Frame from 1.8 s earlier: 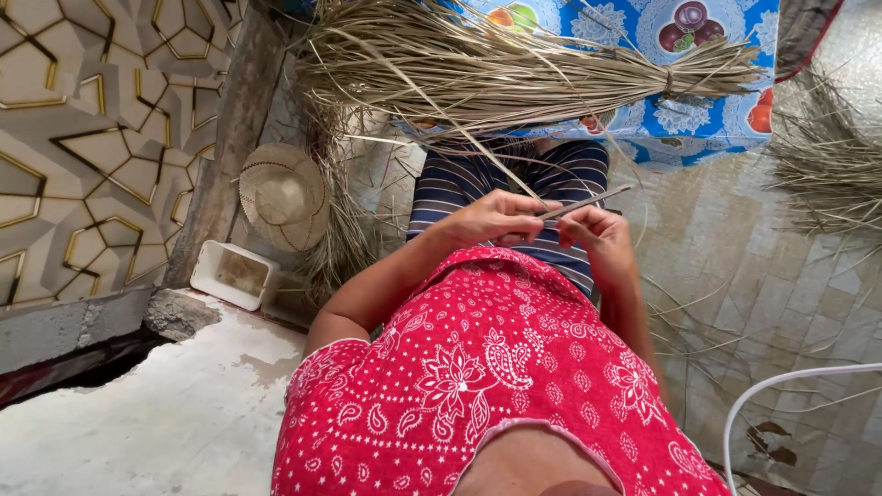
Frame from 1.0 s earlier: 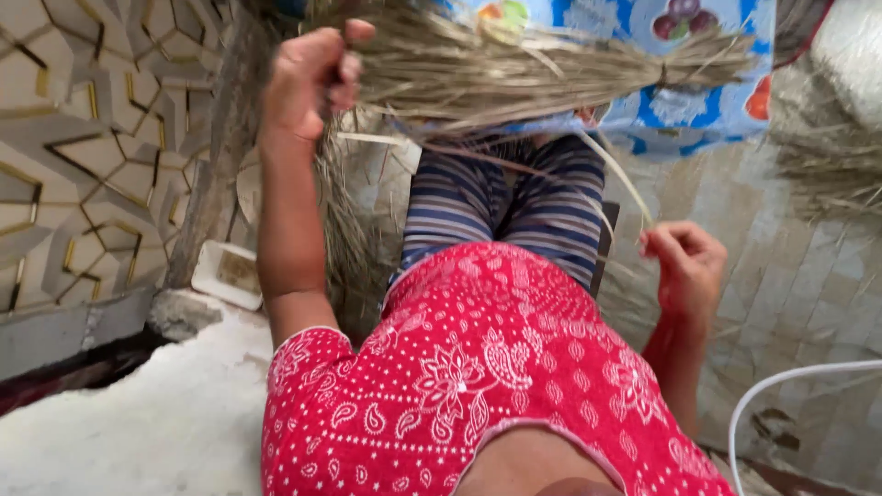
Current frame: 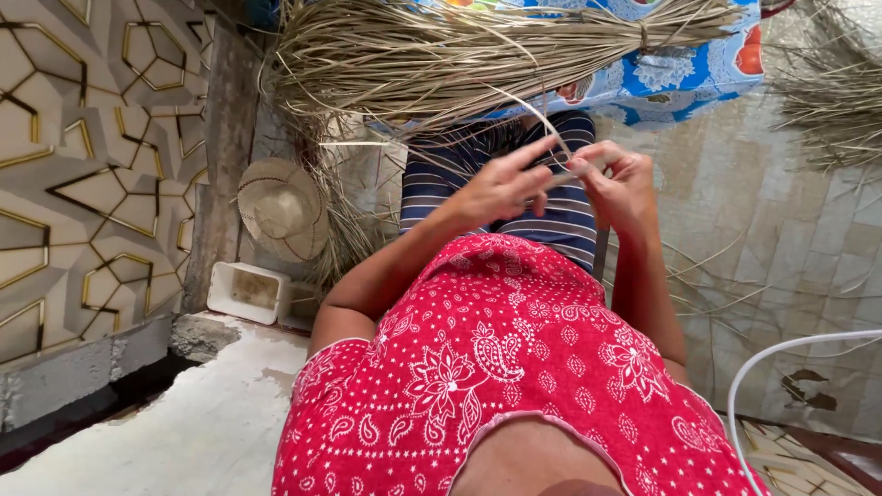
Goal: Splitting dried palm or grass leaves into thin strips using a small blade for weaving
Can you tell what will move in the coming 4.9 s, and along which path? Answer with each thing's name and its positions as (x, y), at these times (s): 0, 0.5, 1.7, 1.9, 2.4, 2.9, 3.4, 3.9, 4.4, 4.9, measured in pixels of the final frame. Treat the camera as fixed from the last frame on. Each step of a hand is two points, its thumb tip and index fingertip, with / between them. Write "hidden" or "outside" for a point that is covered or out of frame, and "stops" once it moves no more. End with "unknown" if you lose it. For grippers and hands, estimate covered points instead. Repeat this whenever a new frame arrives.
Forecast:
small knife: (568, 175) (576, 101) hidden hidden (517, 55) (554, 106) (584, 147) (575, 149) (409, 74) (416, 55)
dried leaf strips being split: (540, 118) (529, 110) (512, 120) (578, 89) (514, 127) (542, 85) (519, 89) (505, 103) (496, 104) (480, 115)
left hand: (539, 170)/(553, 139) (540, 140)/(559, 133) outside (361, 37)/(380, 47) (514, 111)/(522, 118) unknown
right hand: (576, 164)/(575, 164) (625, 164)/(618, 172) (637, 224)/(629, 229) (635, 199)/(624, 194) (599, 233)/(588, 246) (604, 179)/(594, 190) (577, 167)/(568, 189) (568, 176)/(565, 194) (573, 183)/(570, 191) (569, 189)/(564, 190)

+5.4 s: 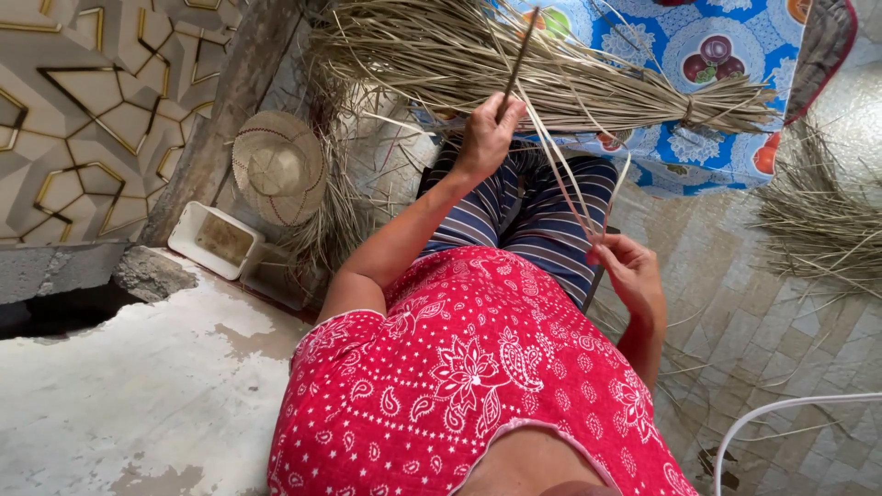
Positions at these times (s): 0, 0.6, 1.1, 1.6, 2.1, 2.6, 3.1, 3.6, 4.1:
small knife: (518, 66) (533, 95) (513, 238) (462, 150) (555, 117) (493, 96) (515, 115) (623, 209) (612, 174)
dried leaf strips being split: (544, 141) (540, 126) (568, 135) (529, 142) (533, 150) (528, 165) (577, 147) (570, 151) (586, 160)
left hand: (525, 103)/(524, 114) (532, 130)/(536, 128) (479, 224)/(482, 223) (446, 160)/(435, 140) (527, 141)/(537, 123) (489, 79)/(511, 70) (510, 104)/(525, 141) (589, 228)/(595, 220) (588, 182)/(587, 185)
right hand: (594, 246)/(592, 237) (538, 107)/(535, 123) (611, 44)/(603, 54) (555, 99)/(554, 93) (538, 159)/(538, 151) (554, 243)/(575, 213) (589, 213)/(587, 213) (605, 234)/(596, 237) (610, 245)/(596, 255)

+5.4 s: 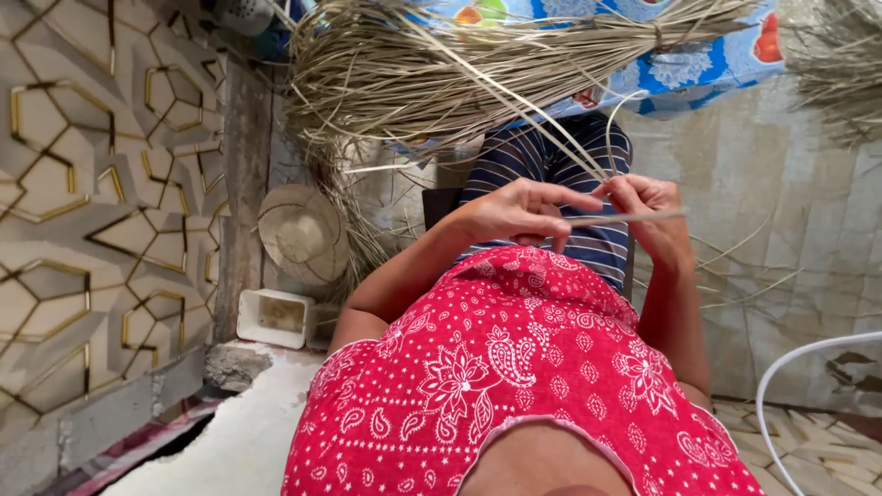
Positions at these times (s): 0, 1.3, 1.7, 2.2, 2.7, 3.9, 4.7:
small knife: (613, 219) hidden (630, 163) (581, 129) (626, 230) (613, 187) (536, 101)
dried leaf strips being split: (544, 121) (560, 159) (549, 138) (552, 154) (527, 152) (518, 129) (544, 140)
left hand: (566, 221)/(592, 196) outside (570, 177)/(587, 161) (555, 140)/(562, 137) (582, 239)/(597, 230) (572, 200)/(585, 209) (521, 104)/(528, 124)
right hand: (610, 183)/(601, 198) (694, 235)/(682, 252) (631, 200)/(622, 219) (656, 230)/(646, 243) (643, 220)/(631, 231) (601, 203)/(593, 221) (639, 255)/(632, 261)

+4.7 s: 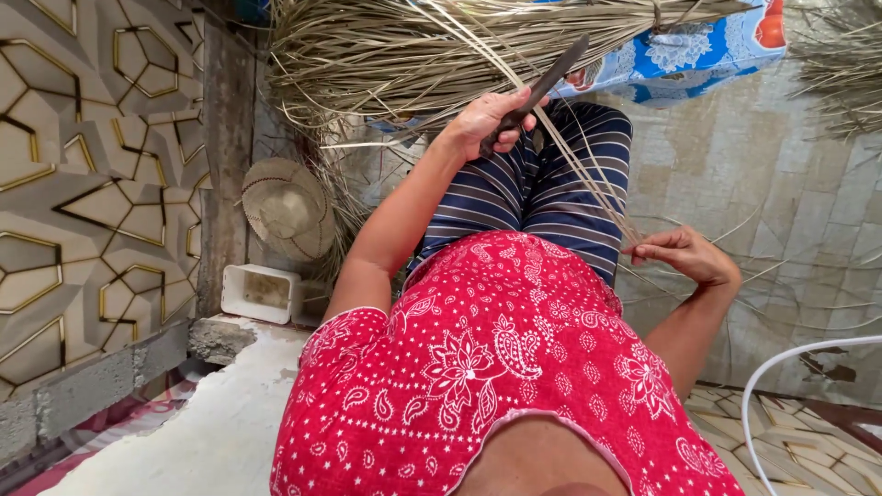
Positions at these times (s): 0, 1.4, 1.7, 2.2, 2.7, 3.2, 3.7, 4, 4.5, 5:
small knife: (544, 85) (584, 135) (580, 136) (592, 144) (556, 75) (569, 105) (585, 137) (607, 137) (608, 146) (610, 156)
dried leaf strips being split: (549, 127) (538, 119) (519, 102) (522, 100) (543, 107) (567, 101) (557, 86) (536, 91) stops
left hand: (529, 87)/(534, 110) (561, 136)/(578, 155) (558, 136)/(566, 162) (560, 172)/(570, 154) (524, 106)/(529, 90) outside (550, 148)/(565, 138) (566, 163)/(570, 142) outside (567, 182)/(576, 146)
right hand: (636, 251)/(629, 256) (665, 192)/(669, 173) (566, 170)/(561, 175) (577, 162)/(574, 176) (614, 198)/(609, 207) (667, 211)/(659, 215) (606, 175)/(597, 179) (593, 182)/(589, 190) (606, 192)/(601, 200) (584, 185)/(581, 197)

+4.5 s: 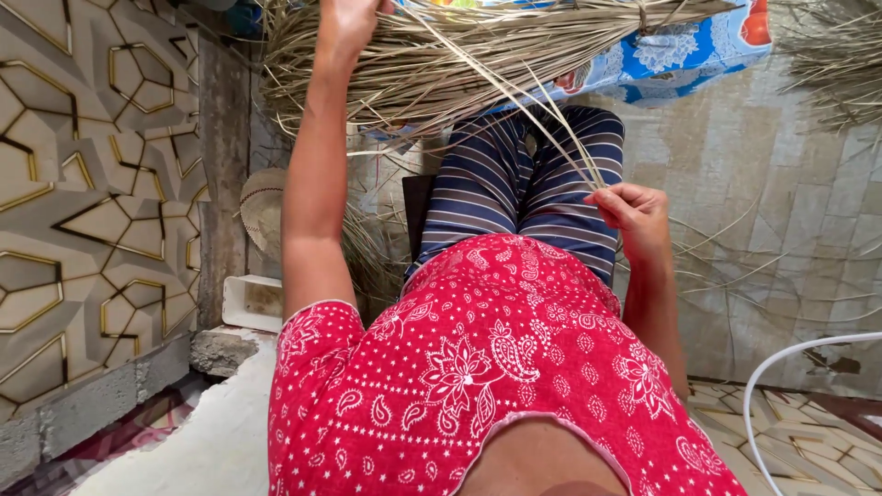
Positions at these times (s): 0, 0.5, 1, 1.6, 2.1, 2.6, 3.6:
small knife: (596, 146) (597, 156) (594, 155) hidden hidden (583, 144) (534, 98)
dried leaf strips being split: (521, 105) (520, 98) (508, 104) (513, 124) (559, 92) (534, 100) (562, 96)
left hand: (409, 2)/(414, 1) (556, 183)/(564, 146) (559, 184)/(566, 166) (469, 7)/(467, 17) (520, 135)/(518, 127) (549, 170)/(550, 183) (508, 115)/(508, 134)
right hand: (596, 191)/(591, 199) (574, 185)/(572, 197) (566, 191)/(563, 207) (588, 215)/(581, 222) (604, 179)/(595, 185) (575, 184)/(568, 191) (605, 185)/(597, 189)

